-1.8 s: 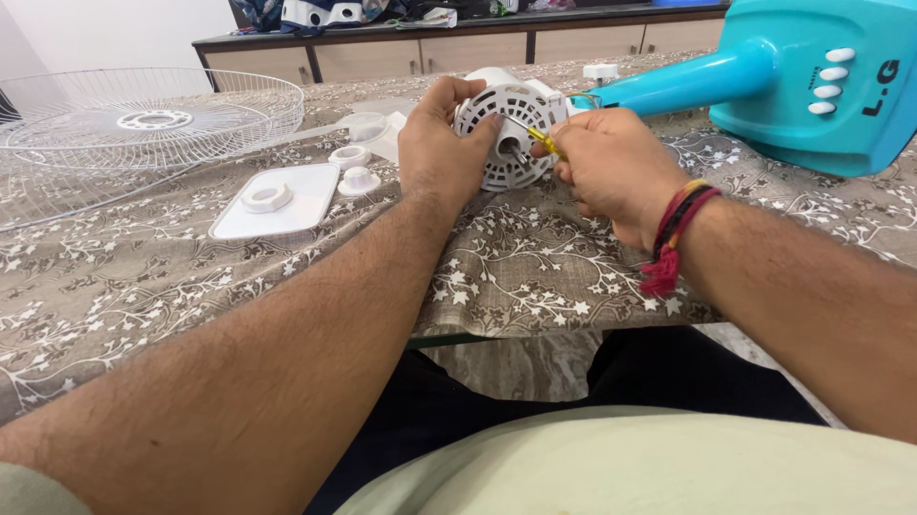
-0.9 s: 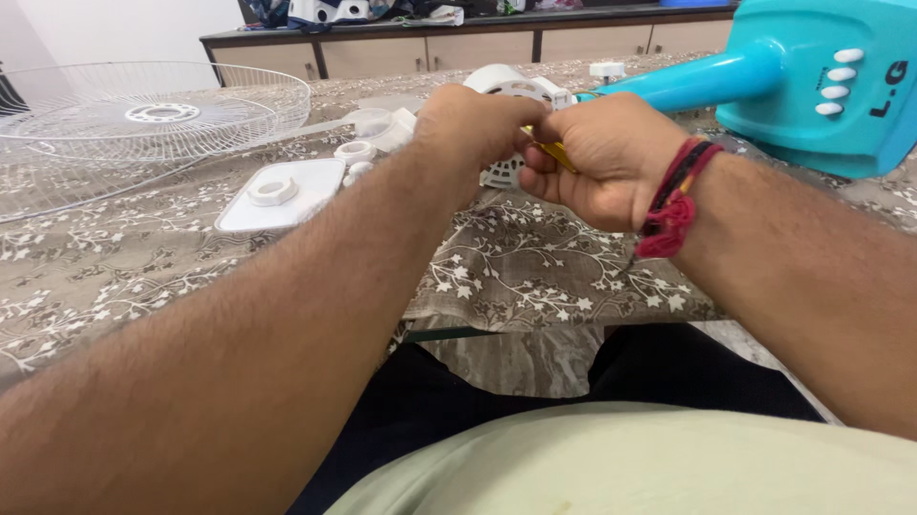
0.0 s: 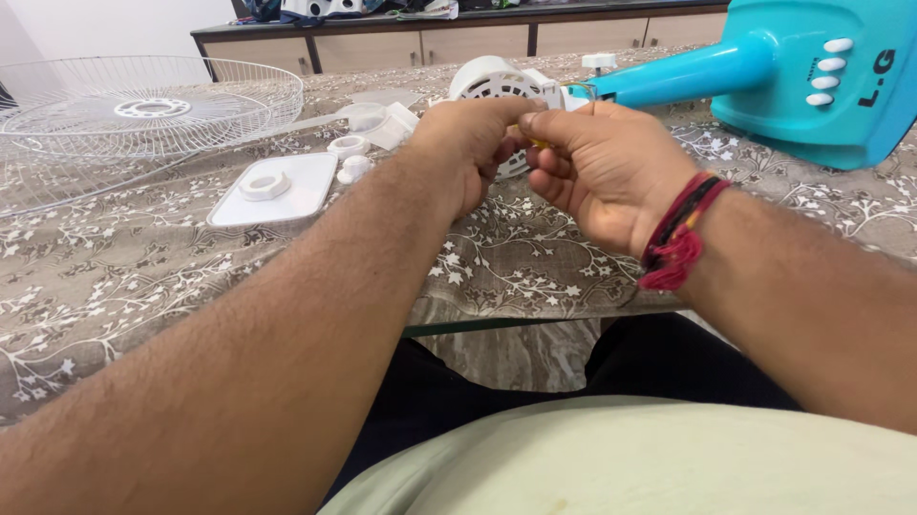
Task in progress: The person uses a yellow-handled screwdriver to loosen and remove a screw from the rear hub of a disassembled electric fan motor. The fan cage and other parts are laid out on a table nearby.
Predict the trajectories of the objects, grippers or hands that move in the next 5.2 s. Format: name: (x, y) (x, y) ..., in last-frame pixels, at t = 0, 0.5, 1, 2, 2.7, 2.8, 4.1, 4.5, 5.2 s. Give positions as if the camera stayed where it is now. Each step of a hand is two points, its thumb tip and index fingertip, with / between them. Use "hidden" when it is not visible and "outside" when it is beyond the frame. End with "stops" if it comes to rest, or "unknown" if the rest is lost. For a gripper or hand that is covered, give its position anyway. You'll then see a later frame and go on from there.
yellow-handled screwdriver: (536, 140) (513, 129) (511, 123) (517, 126) (514, 132) (509, 127) (515, 126) (514, 134) (579, 98)
left hand: (533, 103)/(523, 121) (523, 93)/(528, 115) (511, 90)/(518, 113) (512, 90)/(518, 117) (517, 93)/(516, 120) (513, 94)/(515, 119) (507, 93)/(512, 118) (515, 96)/(512, 133) (489, 105)/(490, 138)
right hand: (529, 117)/(532, 124) (517, 98)/(532, 116) (519, 98)/(517, 123) (525, 106)/(524, 107) (513, 96)/(527, 112) (522, 94)/(526, 115) (521, 100)/(515, 108) (520, 108)/(511, 117) (582, 113)/(586, 99)

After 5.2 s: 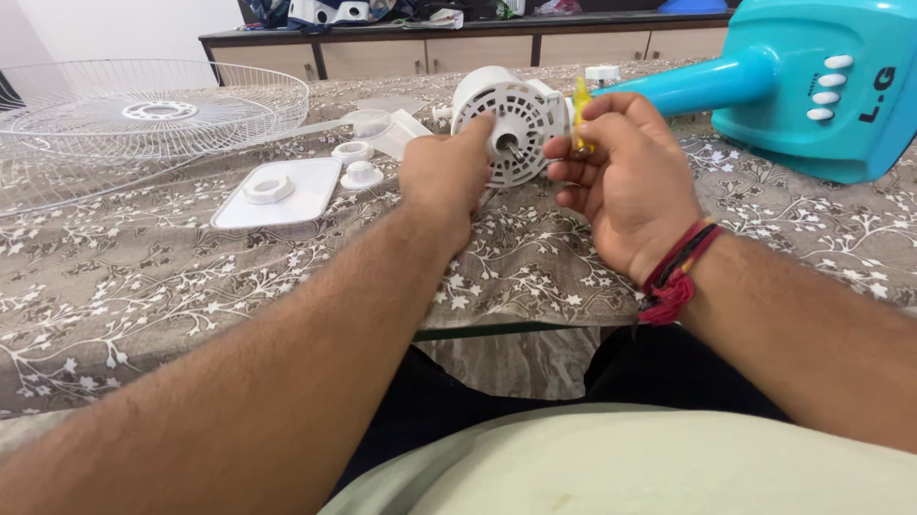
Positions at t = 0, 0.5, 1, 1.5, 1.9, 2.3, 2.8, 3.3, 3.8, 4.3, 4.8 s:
yellow-handled screwdriver: (582, 112) (617, 149) (581, 134) (572, 151) (571, 161) (564, 160) (563, 158) (565, 151) (571, 147) (568, 153) (591, 126)
white fan motor on teal stand: (509, 127) (515, 130) (520, 129) (514, 134) (516, 134) (520, 136) (521, 140) (518, 141) (523, 141) stops
left hand: (493, 116)/(493, 148) (542, 167)/(541, 197) (538, 142)/(533, 192) (492, 150)/(478, 163) (522, 149)/(502, 81) (525, 152)/(508, 82) (525, 152)/(508, 82) (499, 140)/(480, 116) (486, 144)/(481, 105) (487, 146)/(484, 104) (503, 125)/(483, 102)
right hand: (585, 126)/(588, 113) (636, 153)/(628, 160) (607, 144)/(575, 141) (593, 153)/(586, 160) (584, 153)/(576, 172) (570, 154)/(571, 168) (569, 151)/(570, 166) (563, 136)/(573, 143) (581, 138)/(581, 147) (572, 144)/(578, 153) (585, 129)/(590, 118)

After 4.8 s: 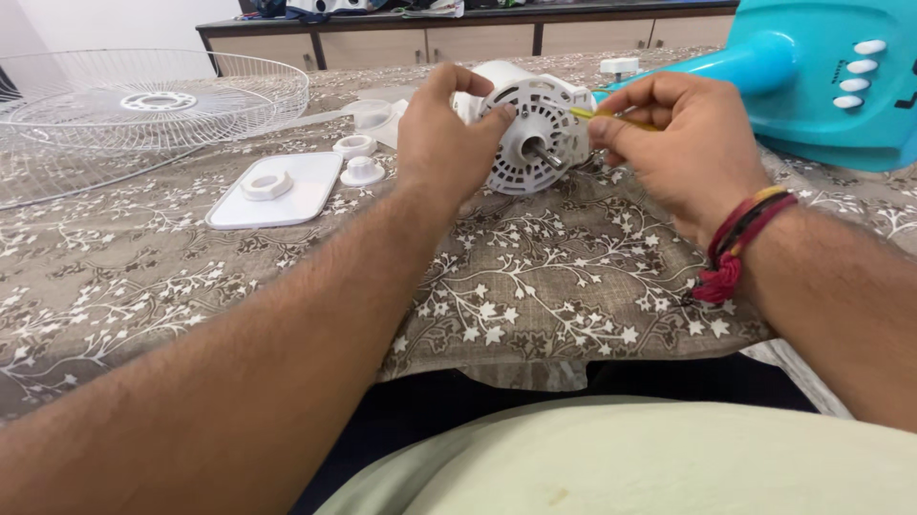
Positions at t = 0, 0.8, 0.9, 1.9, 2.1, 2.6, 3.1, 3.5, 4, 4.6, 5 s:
yellow-handled screwdriver: (595, 116) (580, 100) (581, 100) (582, 75) (583, 76) (589, 78) (578, 120) (570, 151) (566, 150) (575, 139) (567, 137)
left hand: (503, 116)/(482, 93) (502, 113)/(503, 82) stops
right hand: (588, 119)/(593, 107) (587, 109)/(575, 88) (586, 107)/(576, 95) (560, 96)/(579, 87) (559, 96)/(576, 87) (566, 95)/(577, 91) (595, 130)/(594, 118) (577, 145)/(582, 170) (568, 140)/(580, 158) (562, 129)/(587, 132) (573, 127)/(580, 129)

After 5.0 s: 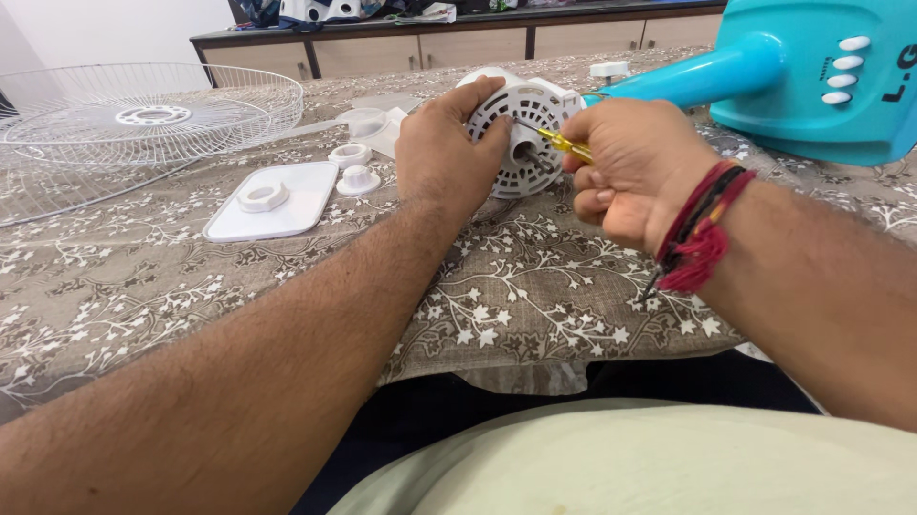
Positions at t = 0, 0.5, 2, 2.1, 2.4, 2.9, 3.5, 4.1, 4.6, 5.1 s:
yellow-handled screwdriver: (559, 142) (552, 143) (598, 74) (600, 72) (560, 72) (542, 64) (536, 66) (542, 65) (604, 79) (628, 87)
left hand: (506, 123)/(497, 85) (504, 123)/(494, 87) (497, 120)/(496, 78) (496, 119)/(496, 78) (484, 119)/(497, 78) (482, 118)/(498, 77) (481, 119)/(499, 80) (481, 117)/(500, 77) (501, 120)/(510, 56) (510, 117)/(520, 116)
right hand: (565, 132)/(571, 134) (555, 136)/(557, 138) (536, 124)/(543, 113) (532, 119)/(541, 109) (526, 111)/(530, 103) (523, 114)/(548, 59) (529, 112)/(549, 55) (525, 112)/(553, 54) (534, 120)/(572, 75) (563, 106)/(578, 95)

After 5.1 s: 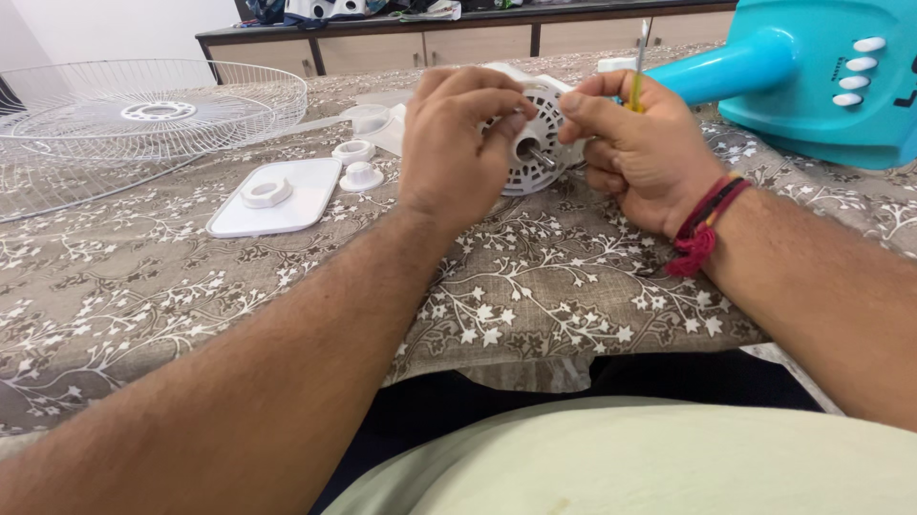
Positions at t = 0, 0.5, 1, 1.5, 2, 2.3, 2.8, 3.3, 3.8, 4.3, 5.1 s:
yellow-handled screwdriver: (636, 86) (620, 114) (603, 124) (604, 124) (620, 113) (599, 109) (561, 128) (574, 129) hidden hidden (611, 120)
white fan motor on teal stand: (524, 130) (520, 131) (513, 134) (513, 136) (517, 131) (522, 128) (521, 122) (521, 121) (540, 85) (538, 85) (538, 130)
left hand: (519, 115)/(528, 114) (329, 161)/(327, 152) (278, 192)/(268, 182) (297, 194)/(284, 189) (445, 138)/(440, 127) (492, 146)/(472, 100) (495, 179)/(465, 97) (483, 176)/(470, 79) (515, 170)/(461, 50) (560, 130)/(481, 7) (537, 200)/(486, 123)
right hand: (571, 104)/(586, 94) (563, 138)/(570, 132) (549, 152)/(554, 143) (550, 152)/(555, 143) (574, 127)/(581, 134) (579, 131)/(579, 144) (542, 145)/(551, 155) (536, 149)/(534, 148) (581, 7)/(581, 12) (560, 5)/(580, 48) (581, 135)/(590, 140)

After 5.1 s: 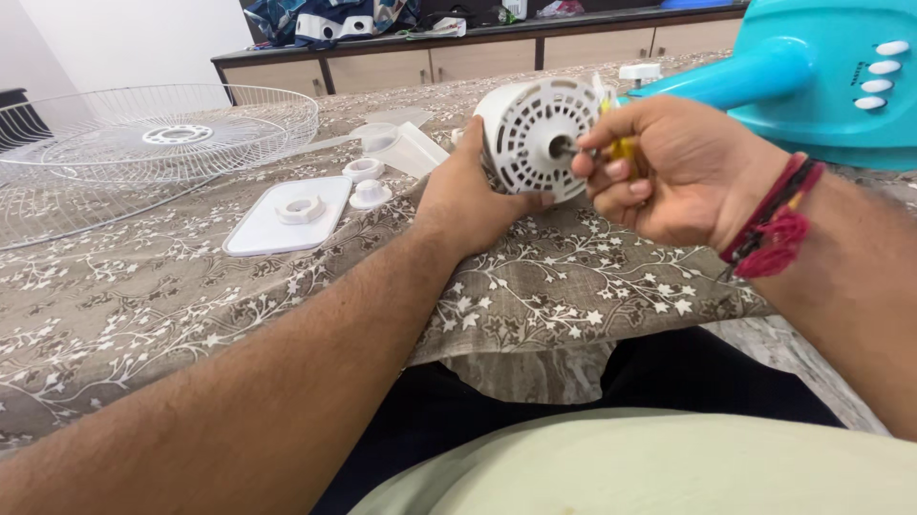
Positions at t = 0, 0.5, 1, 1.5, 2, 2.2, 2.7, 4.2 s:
yellow-handled screwdriver: (613, 126) (625, 115) (604, 154) (596, 100) (535, 176) (536, 198) (553, 198) (548, 182)
left hand: (543, 206)/(490, 132) (565, 238)/(477, 127) (524, 184)/(487, 134) (508, 178)/(481, 142) (510, 164)/(483, 160) (508, 167)/(488, 175) stops
right hand: (584, 142)/(594, 146) (592, 128)/(574, 146) (574, 162)/(561, 183) (592, 107)/(569, 103) (558, 195)/(532, 175) (552, 200)/(529, 211) (567, 194)/(543, 206) (561, 172)/(541, 189)

